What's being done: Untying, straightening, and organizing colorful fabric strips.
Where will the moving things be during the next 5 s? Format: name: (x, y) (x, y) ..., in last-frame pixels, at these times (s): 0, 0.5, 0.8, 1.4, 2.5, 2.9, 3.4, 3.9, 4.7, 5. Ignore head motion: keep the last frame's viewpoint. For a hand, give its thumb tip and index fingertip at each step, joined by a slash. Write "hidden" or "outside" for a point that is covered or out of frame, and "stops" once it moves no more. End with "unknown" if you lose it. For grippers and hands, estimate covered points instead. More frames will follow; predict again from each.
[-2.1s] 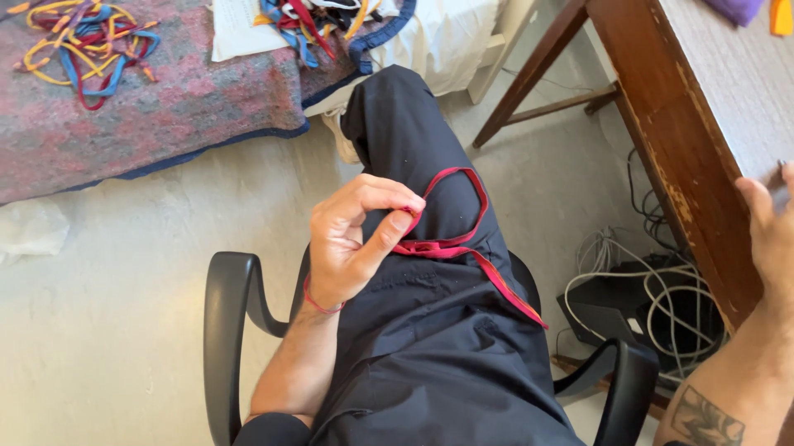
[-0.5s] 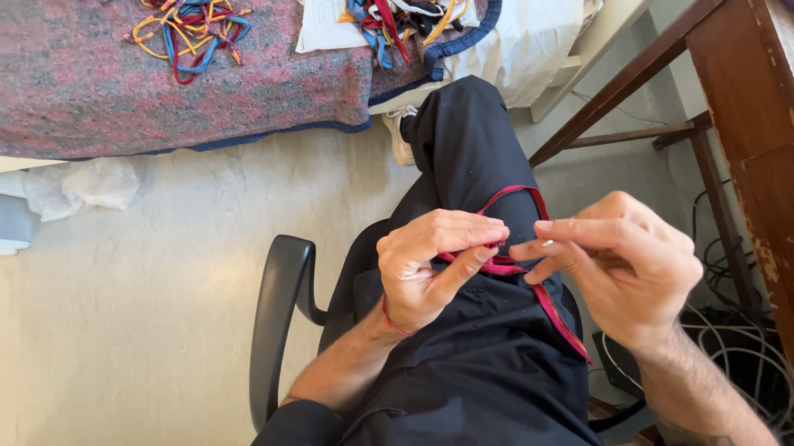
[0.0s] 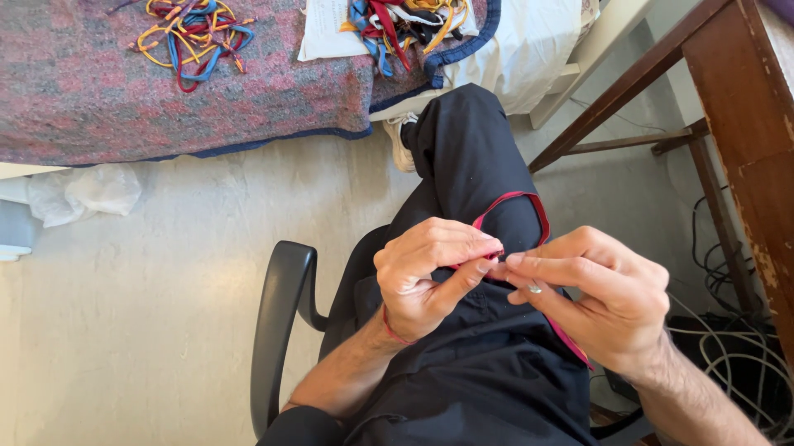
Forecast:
red fabric strip: (494, 258) (502, 270) (503, 272) (511, 269) (524, 260) (513, 265) (513, 256) (503, 276) (510, 274) (523, 275)
small metal safety pin: (532, 289) (519, 274) (519, 272) (529, 274) (500, 260) (504, 258) (521, 240) (504, 253) (510, 266) (519, 265)
left hand: (488, 258)/(490, 251) (497, 265)/(497, 257) (499, 262)/(499, 257) (503, 273)/(504, 266) (507, 264)/(507, 252) (499, 258)/(502, 256) (502, 258)/(503, 249) (484, 252)/(486, 248) (501, 262)/(499, 257) (517, 264)/(512, 258)
right hand: (510, 276)/(517, 267) (502, 280)/(517, 267) (507, 277)/(522, 269) (504, 289)/(525, 278) (508, 278)/(514, 263) (508, 277)/(521, 261) (528, 262)/(537, 230) (532, 250)/(531, 256) (554, 256)/(529, 268) (559, 271)/(541, 261)

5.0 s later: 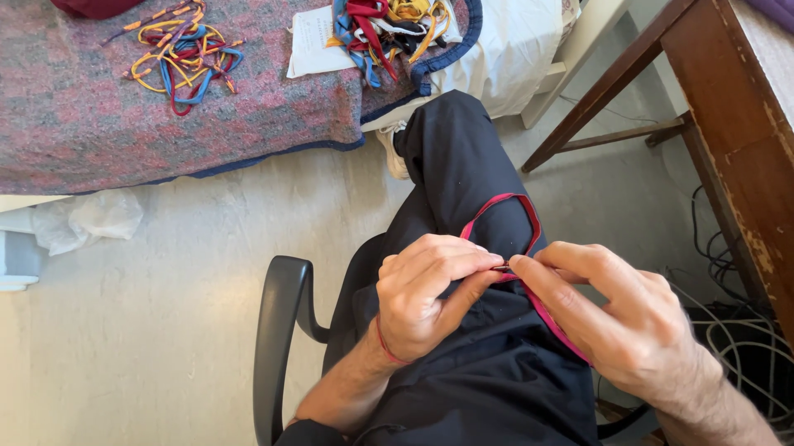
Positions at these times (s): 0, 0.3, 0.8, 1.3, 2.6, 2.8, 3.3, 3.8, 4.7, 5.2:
red fabric strip: (506, 276) (512, 269) (503, 269) (479, 247) (493, 263) (493, 261) (495, 268) (496, 271) (482, 269) (483, 270)
small metal safety pin: (502, 266) (525, 279) hidden hidden hidden hidden hidden hidden hidden hidden
left hand: (500, 266)/(495, 260) (510, 278)/(508, 273) (500, 283)/(473, 258) (488, 278)/(457, 263) (502, 274)/(498, 264) (504, 276)/(503, 270) (516, 291)/(465, 295) (511, 297)/(474, 292) (494, 289)/(490, 306) (499, 289)/(489, 301)
right hand: (542, 270)/(523, 261) (519, 285)/(525, 264) (502, 273)/(516, 253) (481, 297)/(493, 267) (505, 270)/(505, 258) (517, 272)/(500, 264) (524, 290)/(506, 273) (528, 285)/(525, 286) (513, 287)/(521, 285) (519, 282)/(524, 286)

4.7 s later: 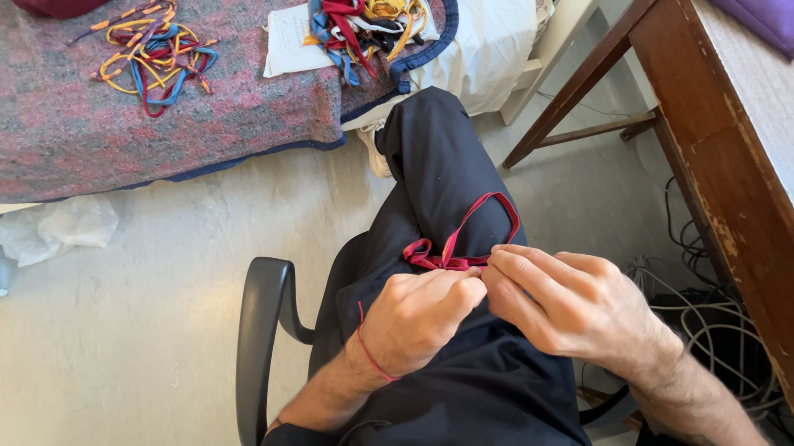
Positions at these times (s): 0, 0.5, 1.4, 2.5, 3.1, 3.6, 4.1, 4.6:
red fabric strip: (459, 263) (461, 264) (481, 271) (487, 279) (482, 272) (489, 297) (485, 279) (513, 266)
left hand: (472, 282)/(468, 299) (477, 282)/(467, 295) (488, 306)/(450, 292) (487, 299)/(484, 270) (475, 298)/(467, 290) (489, 316)/(476, 289) (493, 306)/(476, 274) (521, 271)/(522, 265)
right hand: (490, 280)/(497, 277) (495, 274)/(500, 278) (527, 272)/(527, 284) (500, 294)/(498, 290) (523, 303)/(516, 301) (500, 311)/(477, 279) (528, 282)/(518, 275) (558, 284)/(554, 273)

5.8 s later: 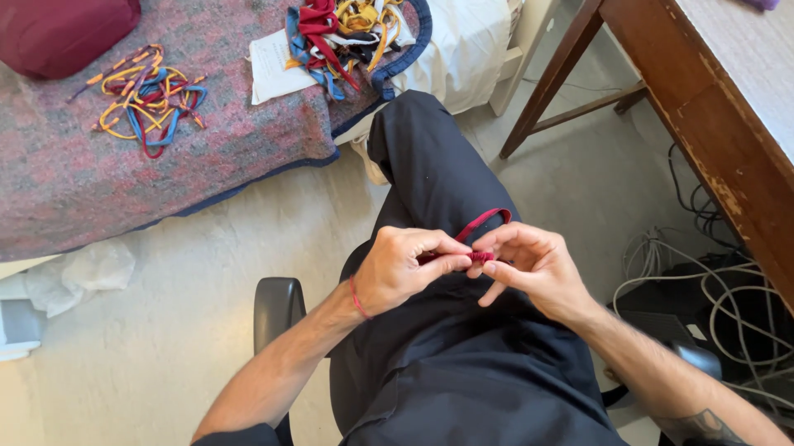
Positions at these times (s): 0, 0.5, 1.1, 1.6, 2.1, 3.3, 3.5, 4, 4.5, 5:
left hand: (466, 256)/(471, 253) (462, 267)/(461, 264) (467, 284)/(470, 274) (464, 294)/(463, 290) (464, 300)/(466, 289) (468, 301)/(468, 304) (474, 305)/(473, 305) (474, 307)/(456, 291) (481, 312)/(464, 287) (468, 279)/(469, 285)
right hand: (480, 271)/(476, 248) (475, 275)/(472, 258) (476, 289)/(472, 281) (503, 290)/(500, 290) (519, 290)/(523, 292) (497, 302)/(482, 294) (490, 310)/(473, 291) (483, 309)/(468, 287) (481, 300)/(471, 293) (492, 284)/(484, 276)

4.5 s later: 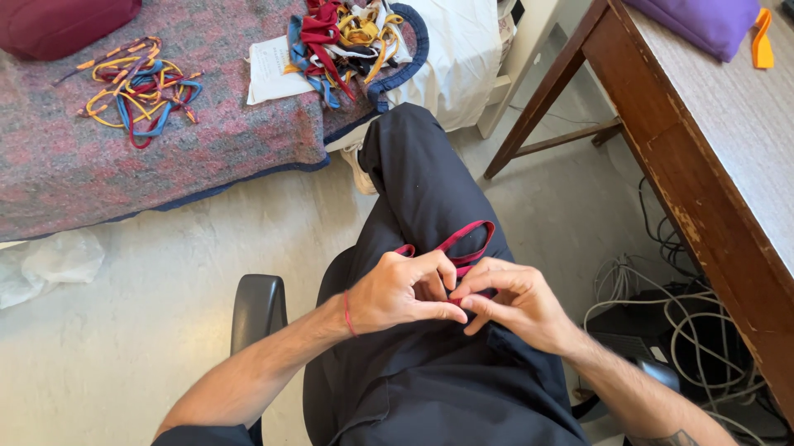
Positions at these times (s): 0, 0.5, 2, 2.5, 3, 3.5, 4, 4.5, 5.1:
red fabric strip: (462, 269) (461, 271) (464, 273) (466, 273) (460, 272) (464, 279) (465, 280) (465, 287) (460, 278)
left hand: (463, 315)/(449, 290) (453, 282)/(454, 288) (446, 283)/(437, 290) (443, 283)/(441, 289) (451, 288)/(448, 285) (446, 285)/(448, 281) (450, 290)/(453, 288) (460, 291)/(457, 295) (448, 287)/(447, 276)
right hand: (464, 304)/(455, 297) (475, 289)/(468, 281) (511, 283)/(510, 277) (512, 268)/(509, 255) (469, 293)/(460, 284) (490, 289)/(480, 290) (477, 294)/(471, 284) (463, 299)/(455, 275) (483, 283)/(474, 278)

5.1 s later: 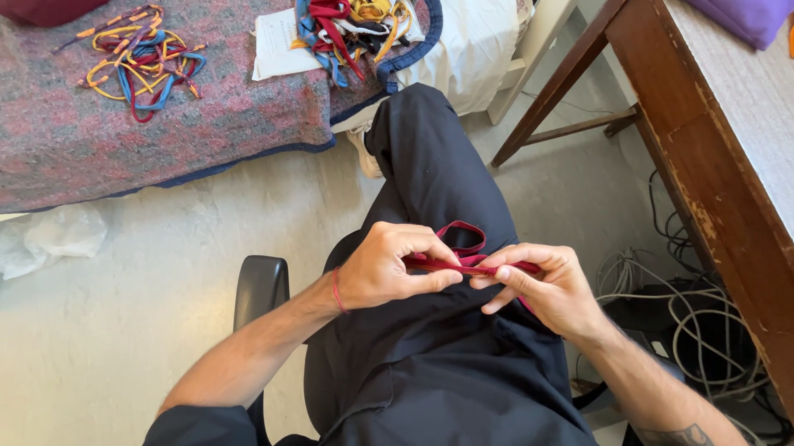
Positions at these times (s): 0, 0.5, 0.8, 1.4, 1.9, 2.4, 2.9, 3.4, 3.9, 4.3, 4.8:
red fabric strip: (470, 266) (468, 268) (468, 267) (475, 271) (474, 266) (477, 267) (479, 269) (474, 271) (473, 288) (471, 286) (460, 268)
left hand: (458, 276)/(458, 265) (462, 280)/(461, 282) (464, 283)/(460, 288) (461, 279)/(449, 281) (451, 282)/(441, 281) (453, 283)/(441, 281) (464, 285)/(460, 279) (458, 269)/(461, 267) (460, 293)/(466, 291) (458, 286)/(466, 287) (465, 297)/(466, 299)
right hand: (493, 272)/(484, 268) (478, 291)/(471, 282) (476, 291)/(470, 277) (506, 276)/(501, 271) (541, 271)/(539, 257) (557, 257)/(555, 253) (501, 299)/(489, 239) (493, 281)/(483, 285) (487, 306)/(482, 299) (478, 299)/(471, 287) (465, 299)/(457, 270)

